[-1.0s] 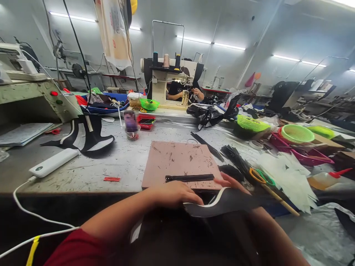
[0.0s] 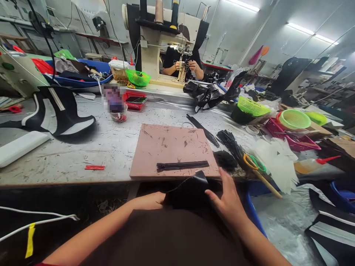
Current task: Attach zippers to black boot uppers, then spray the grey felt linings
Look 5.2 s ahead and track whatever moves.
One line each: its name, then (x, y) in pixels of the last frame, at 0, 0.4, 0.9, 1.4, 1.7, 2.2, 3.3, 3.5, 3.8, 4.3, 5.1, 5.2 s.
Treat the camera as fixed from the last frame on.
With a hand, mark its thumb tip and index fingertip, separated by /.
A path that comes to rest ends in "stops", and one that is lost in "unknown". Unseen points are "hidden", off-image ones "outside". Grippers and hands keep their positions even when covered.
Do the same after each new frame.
black boot upper: (187, 194) (171, 196) (184, 193) (180, 178) (180, 178) (179, 179) (184, 177) (188, 178) (190, 179) (195, 173) (199, 173) (199, 174)
left hand: (176, 208)/(185, 208) (161, 194)/(169, 188) (166, 195)/(171, 195) (161, 177)/(165, 177) (160, 177)/(164, 176) (161, 177)/(164, 177) (179, 185)/(173, 170) (180, 186)/(177, 173) (182, 188)/(180, 174) (185, 186)/(185, 173) (191, 175)/(193, 170) (191, 175)/(194, 170)
right hand: (203, 193)/(204, 176) (179, 196)/(178, 196) (176, 181)/(184, 188) (175, 168)/(179, 173) (174, 168)/(178, 172) (175, 169)/(179, 172) (183, 166)/(190, 169) (185, 164)/(191, 169) (185, 163)/(189, 168) (198, 159)/(197, 155) (201, 159)/(199, 155) (201, 160)/(199, 155)

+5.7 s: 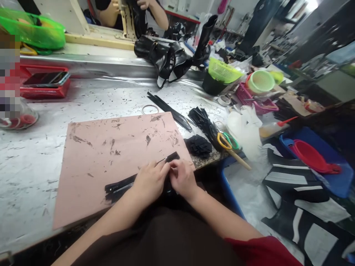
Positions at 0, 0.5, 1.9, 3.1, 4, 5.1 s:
black boot upper: (168, 190) (167, 184) (166, 186) (160, 185) (164, 192) (156, 229)
black zipper: (133, 180) (133, 178) (130, 179) (123, 185) (126, 185) hidden
scissors with yellow and green handles: (226, 138) (224, 137) hidden (232, 144) stops
left hand: (162, 174)/(167, 167) (159, 176)/(167, 163) (159, 178)/(167, 166) (163, 166)/(162, 165) (163, 167)/(167, 167) (138, 243)/(147, 222)
right hand: (173, 169)/(169, 164) (228, 143)/(226, 132) unknown

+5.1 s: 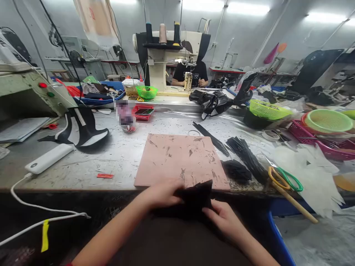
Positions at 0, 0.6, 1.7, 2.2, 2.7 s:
black boot upper: (194, 201) (196, 154) (180, 150) (179, 151) (184, 168)
left hand: (182, 203)/(188, 195) (154, 133)/(155, 130) (163, 175)/(163, 171) (163, 147)/(171, 145) (161, 188)/(163, 182)
right hand: (201, 207)/(197, 213) (227, 124)/(232, 133) (167, 169)/(166, 169) (170, 155)/(169, 162) (162, 169)/(167, 174)

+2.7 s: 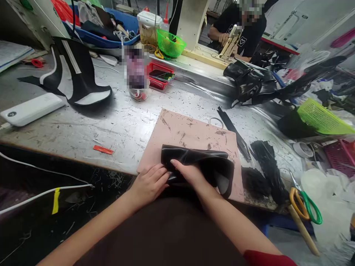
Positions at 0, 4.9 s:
black boot upper: (200, 166) (197, 157)
left hand: (167, 182)/(170, 175) (184, 175)/(194, 169)
right hand: (172, 160)/(176, 167) (206, 158)/(202, 164)

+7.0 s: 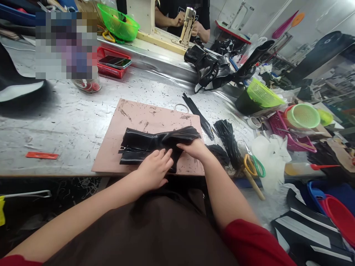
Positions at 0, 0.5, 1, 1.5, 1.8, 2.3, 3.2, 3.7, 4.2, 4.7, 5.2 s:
black zipper: (141, 151) (143, 150) (140, 151) (142, 154) (153, 151) (147, 157) (147, 158) (149, 159) stops
thin white marking pen: hidden hidden hidden (211, 130) (243, 129) (168, 151) (158, 156) (163, 155) stops
left hand: (167, 179)/(170, 160) (168, 175)/(171, 159) (172, 174)/(175, 151) (185, 183)/(176, 157) (154, 174)/(160, 160) (143, 173)/(151, 166) (141, 175)/(150, 169) stops
right hand: (178, 144)/(177, 137) (181, 146)/(179, 133) (182, 148)/(183, 137) (211, 138)/(212, 136) (231, 126)/(230, 129) (156, 148)/(158, 155) (151, 154)/(154, 161) (154, 153)/(157, 161) stops

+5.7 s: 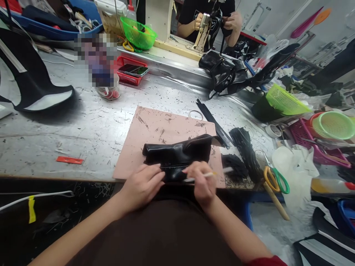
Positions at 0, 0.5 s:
left hand: (159, 178)/(162, 173) (150, 164)/(151, 158)
right hand: (197, 167)/(194, 177) (211, 156)/(211, 158)

